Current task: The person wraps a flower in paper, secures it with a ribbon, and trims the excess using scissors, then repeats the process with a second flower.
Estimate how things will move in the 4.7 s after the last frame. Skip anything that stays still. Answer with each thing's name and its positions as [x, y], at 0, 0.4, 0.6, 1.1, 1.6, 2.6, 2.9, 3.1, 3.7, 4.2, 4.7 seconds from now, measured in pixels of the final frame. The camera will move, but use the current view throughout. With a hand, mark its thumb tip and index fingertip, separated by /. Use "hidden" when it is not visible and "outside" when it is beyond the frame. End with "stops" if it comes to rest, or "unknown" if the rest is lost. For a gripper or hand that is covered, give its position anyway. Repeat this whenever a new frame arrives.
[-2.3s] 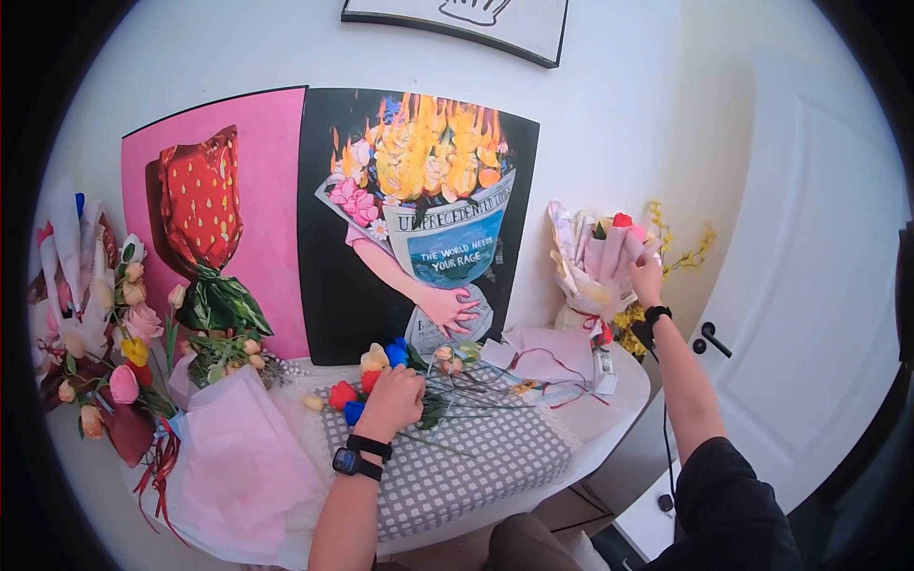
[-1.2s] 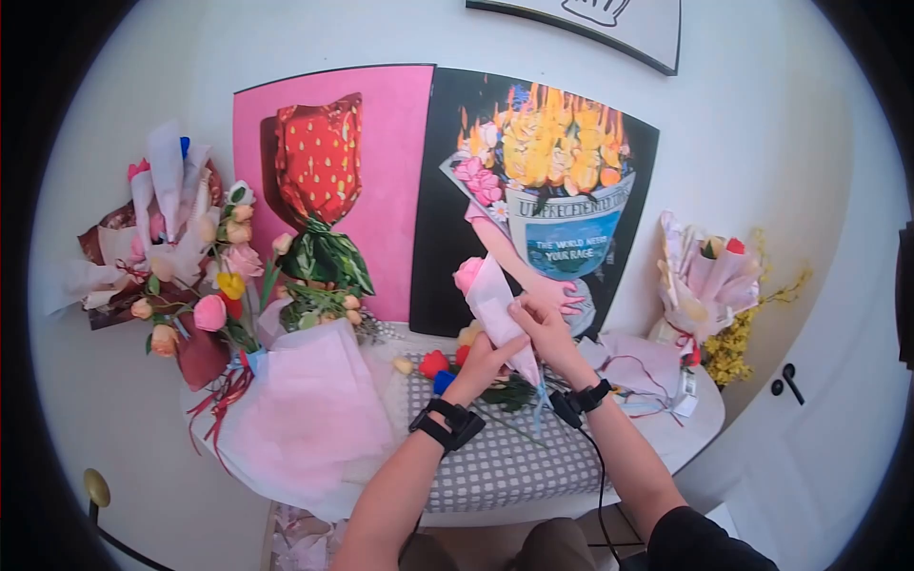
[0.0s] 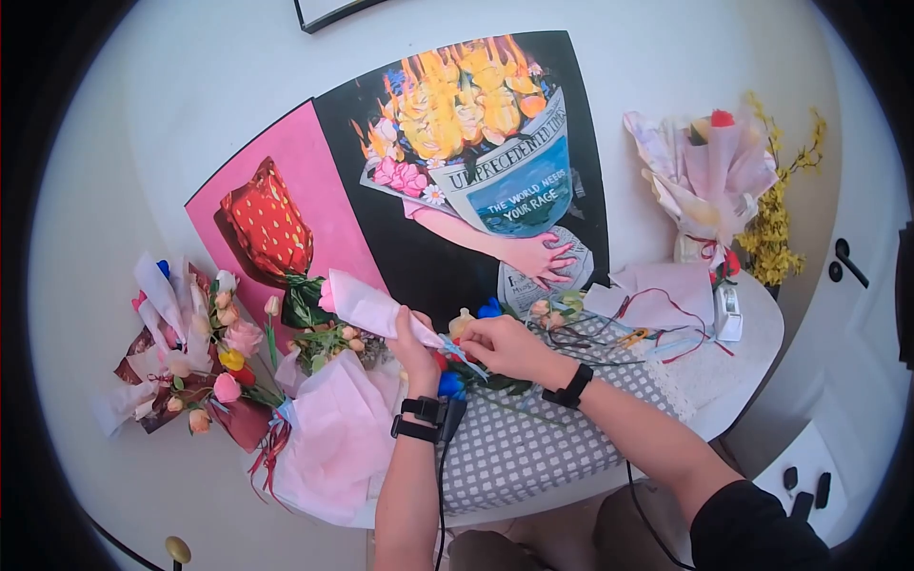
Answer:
pink rose wrapped in pink paper: [371, 308] [353, 320] [360, 312] [373, 304] [385, 299] [384, 299] [367, 307] [376, 304] [366, 318] [372, 308] [375, 311]
light blue ribbon: [457, 351] [448, 327] [446, 340] [455, 345] [459, 370] [473, 368] [456, 358] [464, 363] [455, 347] [471, 353] [480, 347]
left hand: [400, 305]/[414, 320] [379, 311]/[393, 327] [390, 306]/[406, 320] [403, 303]/[418, 319] [418, 302]/[431, 319] [420, 302]/[433, 318] [401, 300]/[417, 315] [404, 298]/[426, 315] [397, 300]/[418, 313] [409, 298]/[428, 315] [413, 298]/[430, 309]
right hand: [467, 347]/[470, 343] [483, 319]/[492, 319] [472, 317]/[485, 309] [464, 341]/[464, 338] [468, 346]/[468, 344] [462, 344]/[467, 348] [466, 327]/[466, 328] [462, 339]/[457, 336] [469, 328]/[470, 329] [472, 337]/[469, 330] [476, 328]/[478, 320]

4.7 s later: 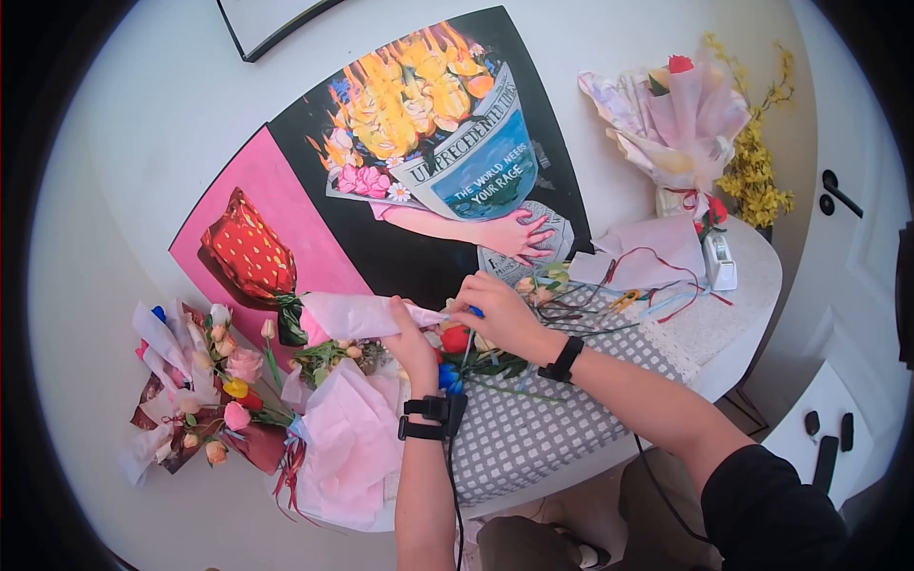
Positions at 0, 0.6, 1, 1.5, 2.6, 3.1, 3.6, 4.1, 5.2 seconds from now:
pink rose wrapped in pink paper: [357, 317] [349, 328] [339, 342] [338, 340] [342, 336] [333, 361] [343, 340] [357, 320] [411, 267]
light blue ribbon: [466, 335] [446, 314] [444, 311] [462, 287] [453, 310] [456, 285] [534, 283] [507, 198] [632, 308]
left hand: [391, 298]/[411, 305] [382, 304]/[400, 307] [362, 316]/[383, 312] [357, 318]/[386, 313] [371, 311]/[391, 312] [334, 340]/[364, 325] [354, 322]/[383, 326] [379, 307]/[392, 308] [444, 295]/[445, 287]
right hand: [458, 317]/[458, 309] [452, 323]/[460, 318] [455, 346]/[462, 340] [491, 260]/[480, 266] [456, 316]/[449, 309] [483, 311]/[488, 314] [484, 259]/[479, 257] [550, 210]/[549, 217] [463, 321]/[472, 334]

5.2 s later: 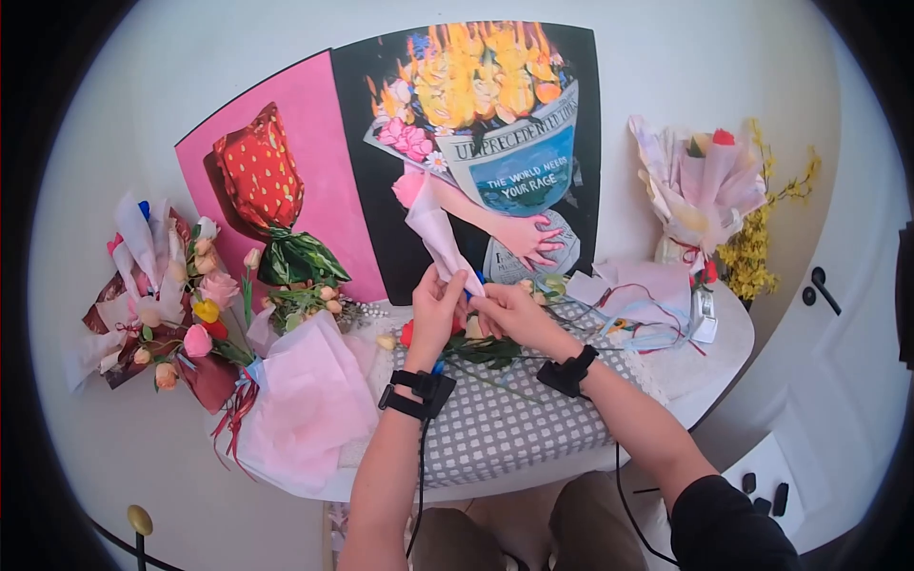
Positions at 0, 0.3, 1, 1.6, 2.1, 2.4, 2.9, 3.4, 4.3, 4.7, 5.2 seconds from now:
pink rose wrapped in pink paper: [436, 236] [434, 239] [427, 245] [431, 245] [411, 241] [389, 245] [390, 247] [402, 248] [412, 246] stops
small yellow-handled scissors: [617, 327] [617, 327] [615, 327] [614, 327] [522, 256] [471, 280] [490, 274] [483, 289] stops
left hand: [460, 272]/[460, 265] [468, 280]/[468, 278] [463, 278]/[465, 273] [465, 280]/[469, 272] [454, 274]/[456, 270] [427, 266]/[428, 264] [435, 266]/[435, 274] [444, 271]/[442, 273] [448, 272]/[446, 271] [452, 272]/[450, 272] [456, 274]/[454, 273]
right hand: [473, 301]/[476, 317] [485, 300]/[488, 316] [611, 326]/[607, 318] [616, 329]/[615, 320] [532, 258]/[525, 258] [481, 274]/[490, 290] [502, 275]/[510, 289] [495, 287]/[503, 297] [492, 291]/[498, 302] stops

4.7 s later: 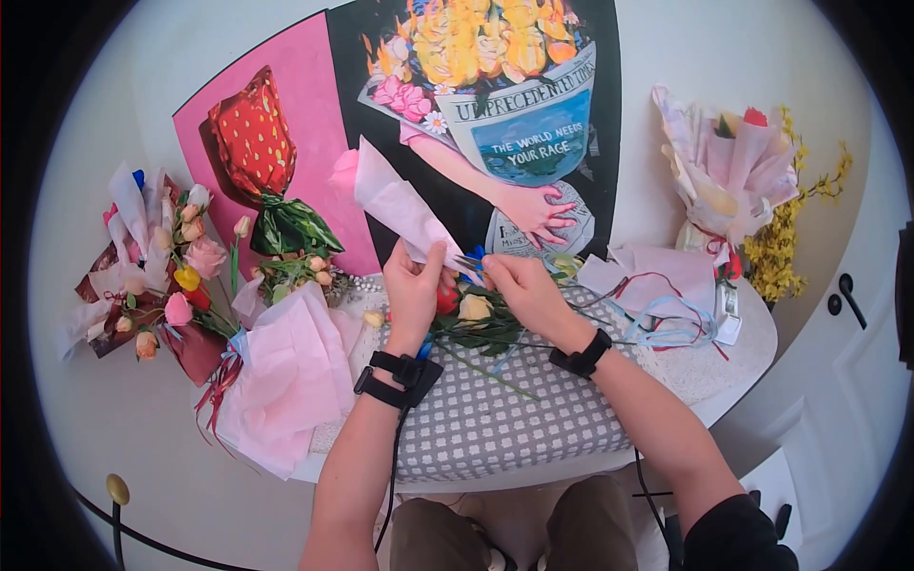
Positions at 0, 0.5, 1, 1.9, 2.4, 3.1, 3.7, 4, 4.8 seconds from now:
pink rose wrapped in pink paper: [400, 208] [403, 208] [401, 214] [409, 218] [427, 210] [476, 183] [484, 184] [474, 187] [487, 180]
small yellow-handled scissors: [474, 266] [474, 266] [473, 264] [488, 249] [493, 258] [505, 245] stops
left hand: [442, 242]/[440, 242] [446, 244]/[445, 243] [446, 246]/[442, 247] [454, 248]/[450, 252] [456, 251]/[456, 254] [483, 267]/[473, 248] [477, 263]/[471, 255] [475, 265]/[470, 258] [473, 264]/[472, 248]
right hand: [487, 260]/[495, 284] [488, 260]/[494, 281] [486, 261]/[502, 279] [495, 250]/[502, 275] [479, 273]/[487, 277] [490, 253]/[491, 261] stops

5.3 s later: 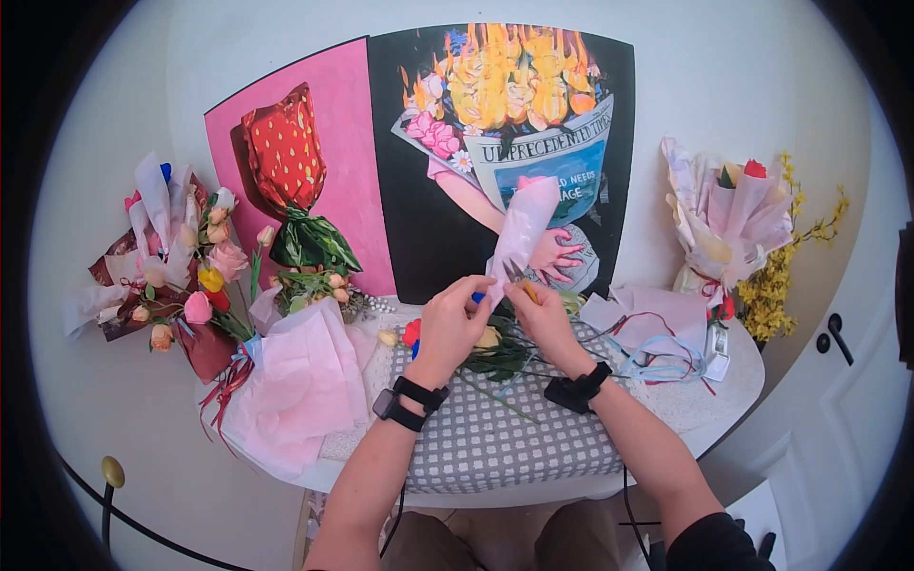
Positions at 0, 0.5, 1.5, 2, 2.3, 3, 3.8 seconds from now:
pink rose wrapped in pink paper: [523, 231] [523, 232] [475, 218] [467, 215] [472, 197] [475, 193] [447, 202]
small yellow-handled scissors: [523, 284] [524, 283] [523, 282] [511, 288] [510, 286] [508, 290] [505, 293]
left hand: [488, 300]/[490, 284] [491, 301]/[493, 291] [495, 290]/[485, 289] [493, 288]/[490, 282] [484, 281]/[484, 279] stops
right hand: [508, 288]/[507, 303] [511, 285]/[517, 299] [537, 266]/[521, 299] [522, 275]/[515, 312] [523, 276]/[517, 314] unknown

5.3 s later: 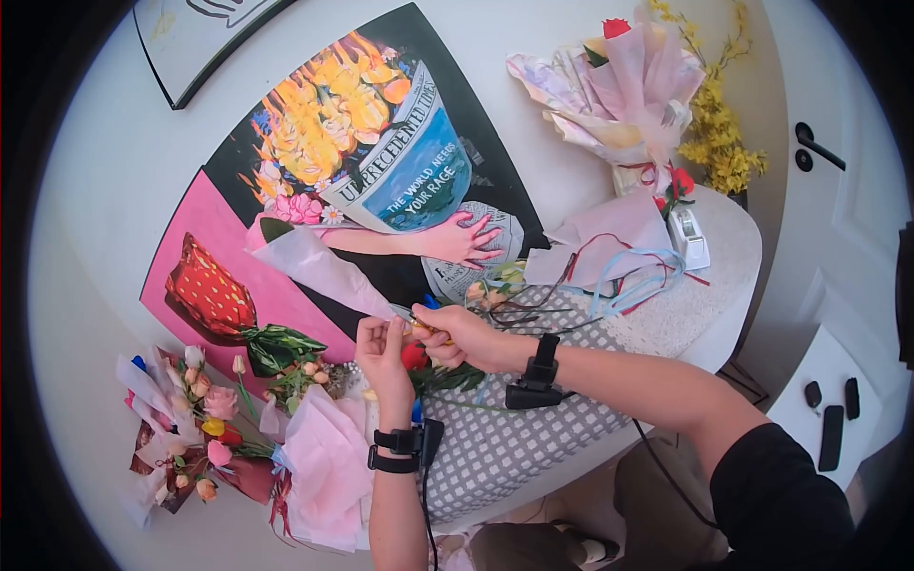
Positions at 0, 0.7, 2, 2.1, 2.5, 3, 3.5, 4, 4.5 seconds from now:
pink rose wrapped in pink paper: [323, 270] [362, 255] [332, 257] [332, 257] [348, 256] [364, 249] [377, 265] [369, 261] [386, 259]
small yellow-handled scissors: [416, 321] [431, 289] [413, 313] [414, 313] [434, 287] stops
left hand: [394, 319]/[391, 323] [407, 320]/[418, 319] [396, 318]/[395, 316] [395, 318]/[394, 318] [408, 319]/[408, 319] [408, 319]/[417, 315] [399, 318]/[411, 314] [391, 316]/[401, 311] [414, 322]/[413, 320]
right hand: [418, 302]/[426, 337] [414, 306]/[416, 313] [415, 298]/[433, 338] [418, 295]/[431, 337] [438, 264]/[445, 305] [413, 295]/[415, 309] [415, 301]/[421, 305] [417, 301]/[421, 311] [410, 312]/[423, 306]

